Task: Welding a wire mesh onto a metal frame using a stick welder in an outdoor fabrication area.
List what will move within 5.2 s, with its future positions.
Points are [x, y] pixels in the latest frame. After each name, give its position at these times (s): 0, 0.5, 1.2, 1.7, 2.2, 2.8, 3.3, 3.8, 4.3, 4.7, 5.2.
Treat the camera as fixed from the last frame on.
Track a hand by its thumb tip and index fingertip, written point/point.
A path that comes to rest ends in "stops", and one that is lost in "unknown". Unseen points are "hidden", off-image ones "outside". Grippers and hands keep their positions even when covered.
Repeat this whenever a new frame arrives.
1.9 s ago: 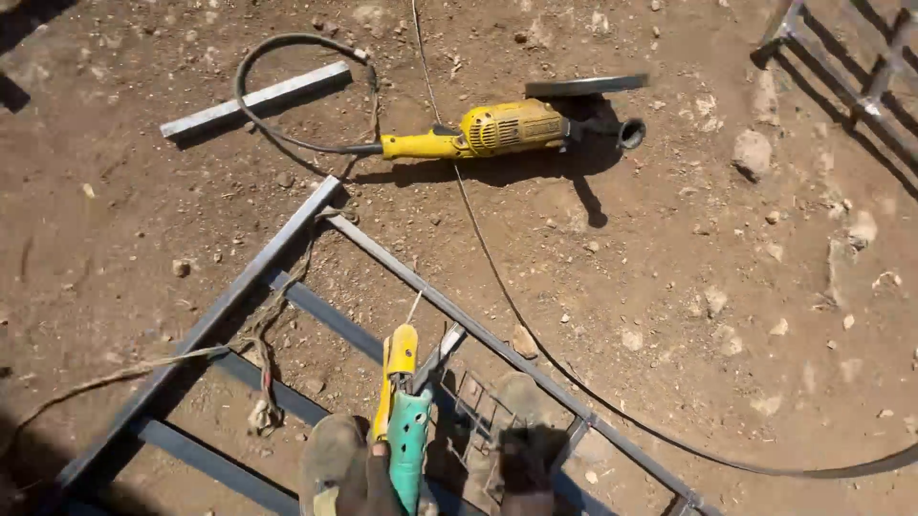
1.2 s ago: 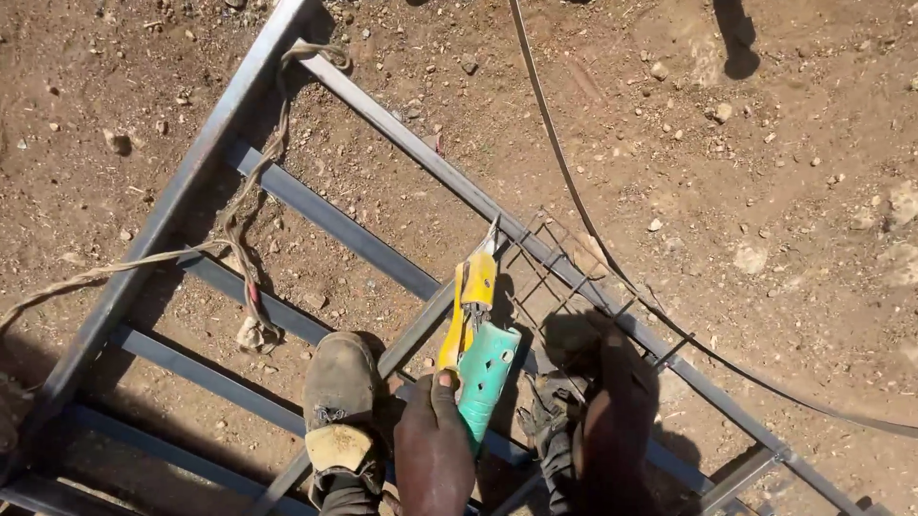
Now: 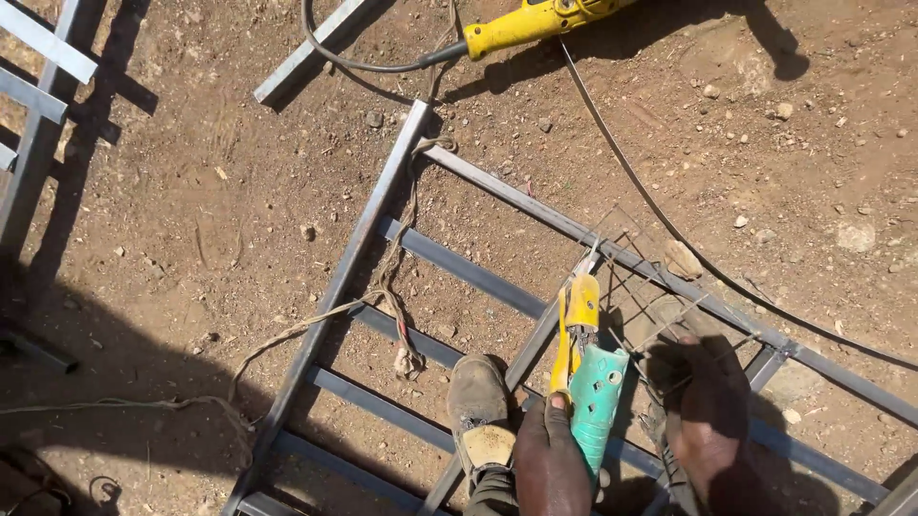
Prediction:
yellow and teal electrode holder: [588, 365] [549, 393] [582, 331] [571, 325] [572, 315] [569, 320] [560, 317] [565, 315] stops
small wire mesh piece: [648, 297] [602, 396] [684, 384] [630, 352] [614, 331] [605, 328] [594, 325] [597, 324] [590, 333] [600, 328] [601, 325]
left hand: [539, 389]/[562, 407] [509, 400]/[531, 409] [564, 352]/[556, 360] [547, 336]/[551, 358] [543, 325]/[549, 351] [539, 323]/[544, 352] [527, 334]/[532, 367] [533, 330]/[537, 362] [539, 327]/[542, 358] stops
right hand: [670, 360]/[658, 351] [587, 426]/[589, 396] [687, 413]/[664, 383] [629, 383]/[617, 359] [603, 358]/[608, 344] [591, 359]/[595, 349] [575, 371]/[581, 360] [588, 359]/[592, 348] [582, 365]/[586, 354] [581, 360]/[586, 350] [584, 357]/[588, 347]

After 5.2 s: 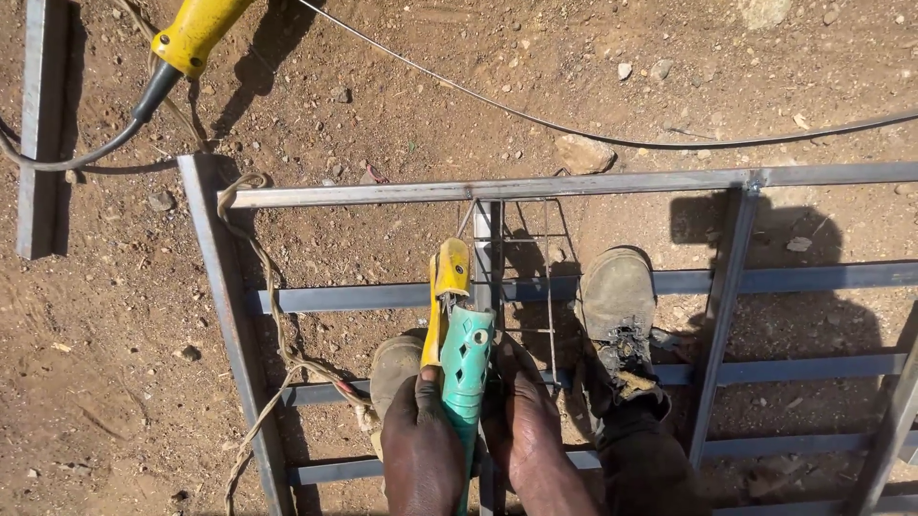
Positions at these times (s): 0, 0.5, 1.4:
yellow and teal electrode holder: [459, 328] [459, 330] [479, 326]
right hand: [512, 348]/[519, 326] [508, 348]/[514, 327] [482, 368]/[486, 354]

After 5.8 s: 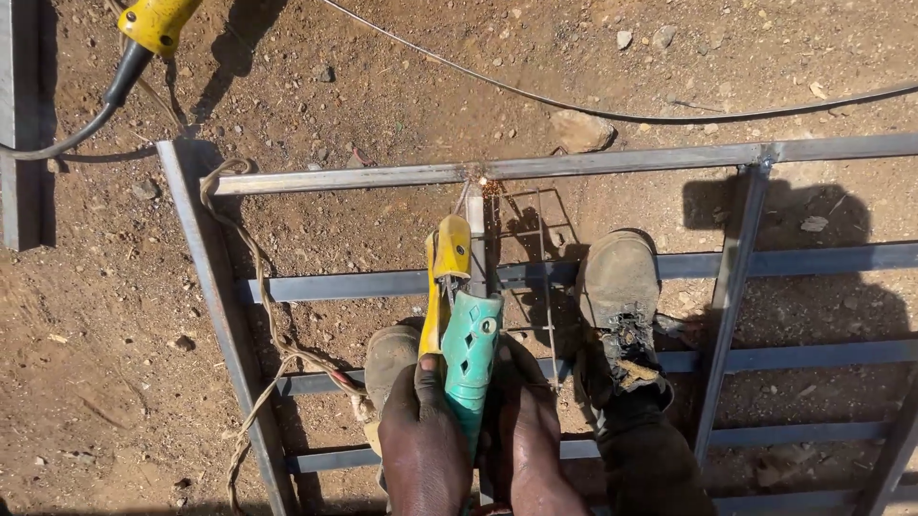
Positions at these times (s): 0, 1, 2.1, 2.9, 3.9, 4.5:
small wire mesh piece: hidden [515, 291] [517, 288] [527, 291] [541, 287] [548, 278]

